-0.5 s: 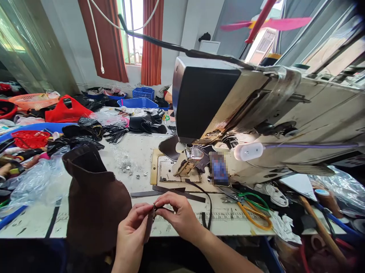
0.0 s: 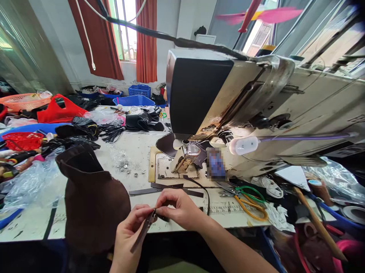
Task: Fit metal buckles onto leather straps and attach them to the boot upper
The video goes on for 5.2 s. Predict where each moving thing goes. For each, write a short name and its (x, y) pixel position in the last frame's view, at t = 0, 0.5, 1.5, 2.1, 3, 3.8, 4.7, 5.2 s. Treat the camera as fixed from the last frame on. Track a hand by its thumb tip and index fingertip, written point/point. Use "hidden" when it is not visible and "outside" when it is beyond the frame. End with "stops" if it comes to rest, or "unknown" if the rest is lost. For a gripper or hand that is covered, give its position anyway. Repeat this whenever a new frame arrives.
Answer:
dark leather strap with metal buckles: (150, 219) (152, 224) (148, 219) (146, 218) (149, 211) (147, 234) (150, 238) (146, 245)
small silver metal buckle: (155, 213) (154, 215) (153, 213) (150, 211) (153, 217) (150, 224) hidden hidden
left hand: (151, 218)/(151, 211) (150, 221)/(153, 217) (148, 218)/(147, 212) (148, 217)/(147, 210) (152, 217)/(152, 210) (147, 227)/(147, 224) (146, 230)/(152, 232) (145, 242)/(148, 241)
right hand: (156, 212)/(155, 213) (159, 213)/(156, 216) (158, 212)/(155, 215) (153, 211)/(155, 217) (158, 211)/(157, 214) (149, 228)/(148, 221) (157, 231)/(151, 231) (151, 252)/(147, 238)

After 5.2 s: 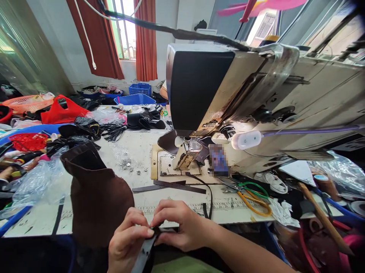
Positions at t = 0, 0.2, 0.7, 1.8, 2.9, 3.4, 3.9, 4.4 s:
dark leather strap with metal buckles: (151, 239) (149, 236) (150, 217) (155, 233) (139, 210) (148, 203) (148, 201) (143, 197)
small silver metal buckle: hidden (155, 229) (151, 216) hidden hidden hidden hidden hidden
left hand: (149, 237)/(152, 235) (150, 234)/(149, 233) (150, 217)/(151, 217) (148, 232)/(150, 233) (145, 211)/(146, 208) (149, 212)/(147, 213) (152, 209)/(153, 206) (135, 186)/(137, 187)
right hand: (155, 246)/(151, 233) (154, 237)/(152, 233) (150, 221)/(148, 211) (151, 244)/(148, 228) (148, 209)/(142, 204) unknown

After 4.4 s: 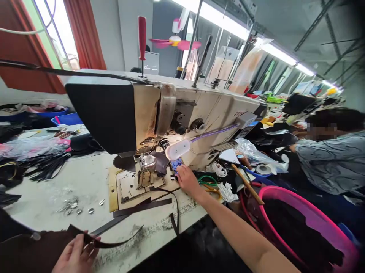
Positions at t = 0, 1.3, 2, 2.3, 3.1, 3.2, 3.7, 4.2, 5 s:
dark leather strap with metal buckles: (98, 243) (80, 247) (98, 235) (96, 237) (103, 254) (104, 255) (101, 254) (112, 251) (108, 247)
small silver metal buckle: hidden hidden hidden (111, 239) (115, 238) (114, 237) (116, 243) (126, 228) (119, 243)
right hand: (179, 174)/(175, 169) (89, 242)/(87, 236) (109, 254)/(112, 246) (110, 246)/(113, 239) (113, 246)/(117, 234) (112, 248)/(115, 234) (115, 248)/(110, 247) (121, 234)/(125, 225) (120, 246)/(120, 246)

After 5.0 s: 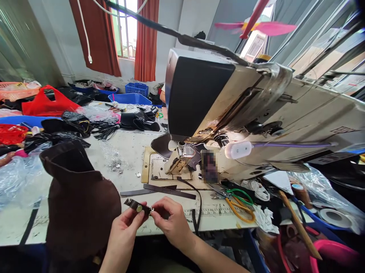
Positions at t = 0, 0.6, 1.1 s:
left hand: (148, 210)/(147, 204) (150, 218)/(146, 207) (153, 216)/(146, 207)

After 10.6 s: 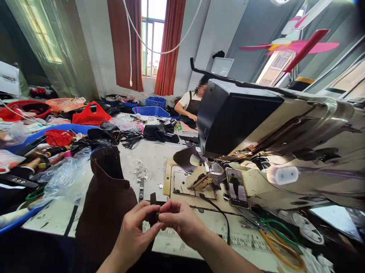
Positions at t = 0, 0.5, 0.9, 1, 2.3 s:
plain dark leather strap: (153, 212) (155, 223) (157, 226) (157, 226) (160, 216)
small silver metal buckle: (159, 216) (162, 225) (164, 222) (164, 219) (164, 218)
left hand: (161, 222)/(163, 210) (162, 228)/(164, 222) (163, 224)/(165, 222) (163, 222)/(165, 218) (163, 221)/(164, 222)
right hand: (160, 220)/(162, 214) (162, 231)/(165, 224) (163, 229)/(167, 222) (163, 226)/(166, 217) (164, 225)/(160, 219)

